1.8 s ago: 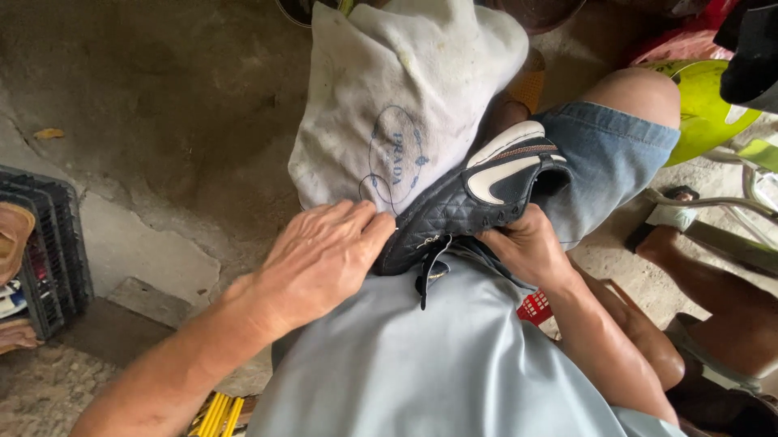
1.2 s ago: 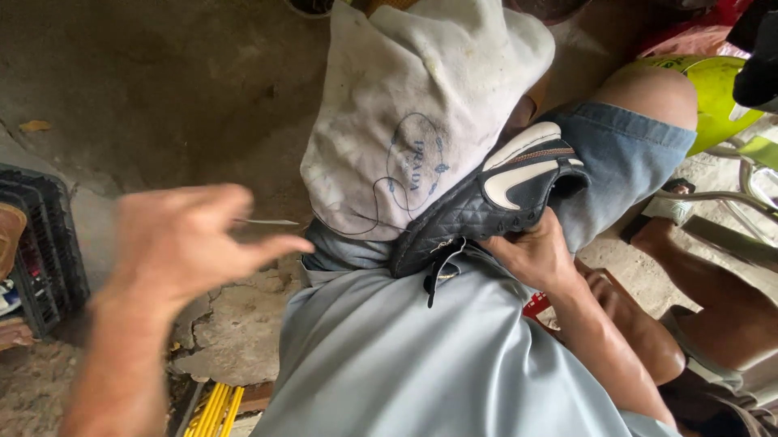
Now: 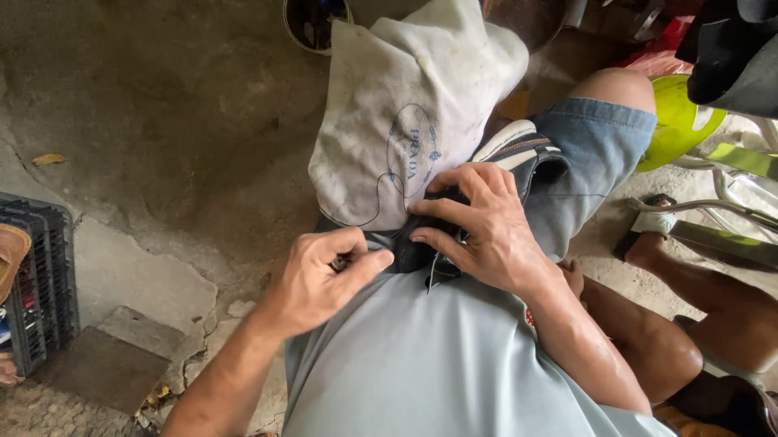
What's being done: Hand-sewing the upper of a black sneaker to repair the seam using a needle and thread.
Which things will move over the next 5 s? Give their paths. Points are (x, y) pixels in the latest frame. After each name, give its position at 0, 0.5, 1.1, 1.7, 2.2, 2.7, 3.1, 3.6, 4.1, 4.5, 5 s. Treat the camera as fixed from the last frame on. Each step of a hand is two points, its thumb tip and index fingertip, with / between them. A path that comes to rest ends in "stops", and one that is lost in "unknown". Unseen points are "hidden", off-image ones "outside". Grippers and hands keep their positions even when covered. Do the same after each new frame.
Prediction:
sewing awl needle: (340, 260) (251, 291) (289, 221) (342, 240) (385, 256) (179, 228) (270, 244) (376, 263) (399, 280) (385, 277) (388, 284)
black thread: (384, 188) (388, 184) (387, 196) (393, 196) (400, 231) (367, 220) (401, 220) (350, 225) (361, 233) (355, 233) (377, 215)
left hand: (384, 263)/(355, 286) (300, 268)/(250, 310) (286, 198)/(279, 198) (405, 216)/(402, 215) (390, 243)/(393, 242) (216, 204)/(209, 222) (381, 228)/(387, 210) (394, 237)/(397, 232) (398, 236)/(406, 239) (399, 239)/(400, 237) (422, 260)/(415, 232)
right hand: (415, 235)/(413, 206) (489, 216)/(487, 200) (527, 244)/(556, 270) (665, 214)/(680, 230) (550, 233)/(558, 222) (547, 230)/(572, 252) (617, 253)/(613, 267) (518, 233)/(544, 246) (552, 210)/(590, 239) (552, 209)/(573, 224) (462, 242)/(466, 240)

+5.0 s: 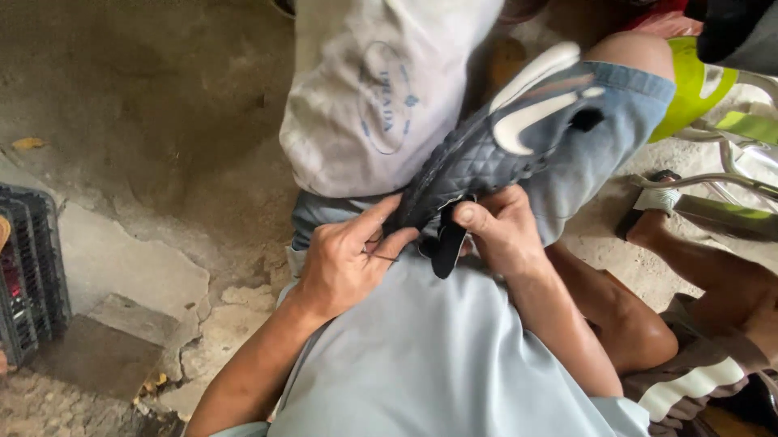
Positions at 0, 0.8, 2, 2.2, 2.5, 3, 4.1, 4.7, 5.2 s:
black sneaker with white swoosh: (489, 148) (504, 101) (499, 100) (497, 98) (497, 93) (498, 94) (497, 88) (488, 122) (481, 129)
sewing awl needle: (374, 254) (407, 168) (382, 171) (384, 167) (383, 166) (376, 164) (397, 160) (383, 170) (372, 178)
black thread: (363, 178) (402, 145) (402, 145) (402, 145) (402, 145) (402, 145) (402, 145) (402, 145) hidden
left hand: (411, 227)/(403, 197) (381, 205)/(395, 160) (361, 177)/(412, 151) (365, 179)/(416, 150) (368, 176)/(419, 148) (373, 173)/(422, 149) (401, 158)/(430, 137) (375, 176)/(404, 158) (359, 179)/(390, 165)
right hand: (457, 210)/(461, 209) (460, 166)/(459, 162) (439, 181)/(444, 176) (439, 180)/(442, 171) (440, 178)/(437, 161) (439, 177)/(439, 166) (442, 179)/(436, 159) (432, 188)/(437, 212) (659, 196)/(679, 193)

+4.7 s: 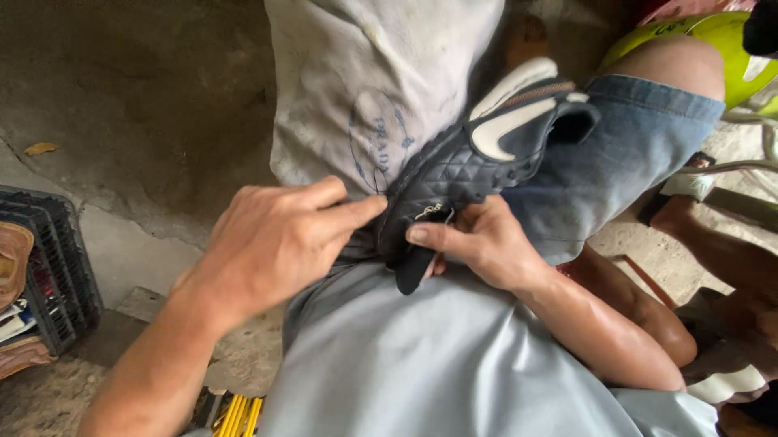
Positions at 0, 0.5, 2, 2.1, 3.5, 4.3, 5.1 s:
black sneaker with white swoosh: (474, 164) (470, 164) (467, 172) (469, 173) (464, 182) (462, 182) (451, 163)
sewing awl needle: (364, 213) (353, 220) hidden hidden (369, 221) (348, 221) (352, 216)
black thread: (374, 176) hidden hidden hidden hidden (365, 221) (363, 207)
left hand: (355, 222)/(385, 201) (340, 220)/(371, 206) (337, 225)/(371, 208) (335, 224)/(369, 209) (366, 227)/(354, 230) (368, 238)/(318, 219) (372, 234)/(315, 218)
right hand: (416, 230)/(423, 253) (678, 209)/(701, 207) (449, 199)/(435, 176) (450, 204)/(436, 181) (463, 219)/(455, 211) (477, 222)/(470, 209) (378, 226)/(368, 202)

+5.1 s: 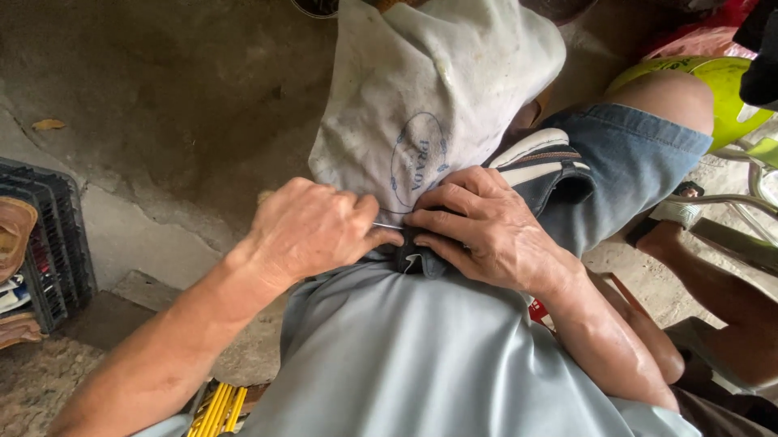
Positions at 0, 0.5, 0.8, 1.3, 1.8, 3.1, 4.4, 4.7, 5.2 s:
black sneaker with white swoosh: (501, 192) (512, 207) (501, 223) stops
sewing awl needle: (382, 225) (235, 216) (301, 232) (333, 247) (333, 278) (351, 252) (127, 336) (336, 265) (380, 261)
black thread: (391, 216) (363, 201) (360, 207) (350, 225) (350, 233) (419, 242) (318, 250) (345, 191) (349, 200)
left hand: (399, 243)/(346, 224) (287, 227)/(218, 219) (353, 244)/(321, 238) (376, 258)/(326, 255) (380, 290)/(339, 283) (416, 253)/(422, 237) (215, 301)/(205, 272) (390, 264)/(384, 214) (413, 261)/(400, 213)
right hand: (415, 239)/(407, 216) (430, 250)/(418, 217) (550, 248)/(544, 242) (382, 256)/(368, 236) (404, 243)/(393, 234) (439, 251)/(438, 248) (537, 249)/(538, 230) (517, 266)/(537, 239) (503, 268)/(520, 280)

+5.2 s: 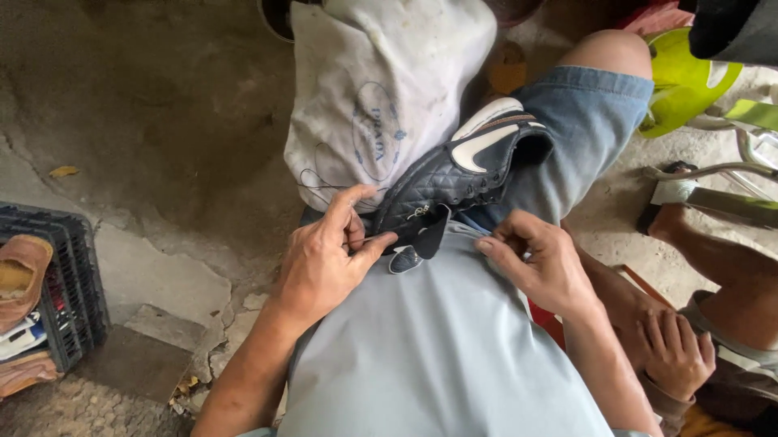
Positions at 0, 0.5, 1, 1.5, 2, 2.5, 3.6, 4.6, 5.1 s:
black sneaker with white swoosh: (457, 172) (457, 172) (462, 158) (471, 172) (472, 194) (460, 177) stops
sewing awl needle: (357, 242) (357, 238) (340, 238) (349, 266) (385, 266) (55, 291) (316, 246) (352, 277) (351, 263)
black thread: (323, 187) (336, 200) (335, 193) (332, 194) (331, 198) (355, 211) (362, 215) (368, 230) hidden
left hand: (391, 240)/(371, 194) (389, 245)/(360, 207) (367, 219)/(354, 228) (361, 223)/(368, 209) (377, 223)/(402, 196) (42, 252)/(41, 242) (354, 230)/(356, 225) (367, 233)/(377, 235) (382, 249)/(364, 222)
right hand: (480, 240)/(499, 251) (713, 191)/(717, 187) (387, 224)/(385, 194) (408, 240)/(416, 180) (413, 255)/(438, 164) (496, 214)/(501, 185) (614, 219)/(603, 213) (487, 196)/(516, 222) (481, 204)/(490, 197)

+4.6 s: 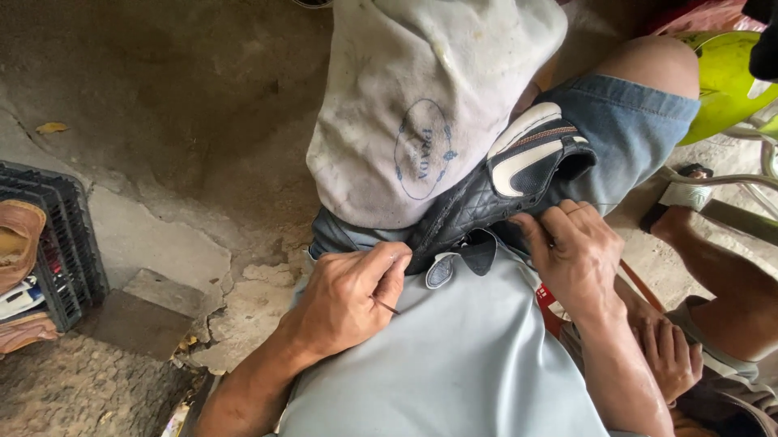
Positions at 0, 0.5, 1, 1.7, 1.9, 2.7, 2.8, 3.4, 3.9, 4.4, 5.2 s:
black sneaker with white swoosh: (496, 186) (487, 186) (557, 109) (528, 99) (526, 98) (526, 98) (527, 97) (525, 98) (522, 92) (519, 91) (525, 131)
sewing awl needle: (384, 305) (380, 284) (392, 261) (412, 223) (411, 215) (447, 193) (447, 192) (456, 179) (458, 173) (444, 187) (420, 209)
black thread: (395, 243) hidden hidden (416, 145) stops
left hand: (402, 259)/(412, 260) (414, 272)/(396, 241) (482, 235)/(465, 209) (448, 202)/(454, 196) (435, 194)/(438, 163) (388, 218)/(438, 198) (388, 220)/(439, 197) (398, 218)/(452, 178) (415, 211)/(454, 172) (417, 202)/(457, 166) (390, 234)/(417, 202)
right hand: (522, 213)/(549, 243) (515, 221)/(525, 214) (494, 200)/(498, 194) (479, 184)/(484, 155) (476, 182)/(479, 152) (474, 186)/(498, 195) (474, 186)/(501, 198) (476, 183)/(474, 155) (474, 178)/(471, 145) (475, 179)/(467, 148) (444, 233)/(445, 209)

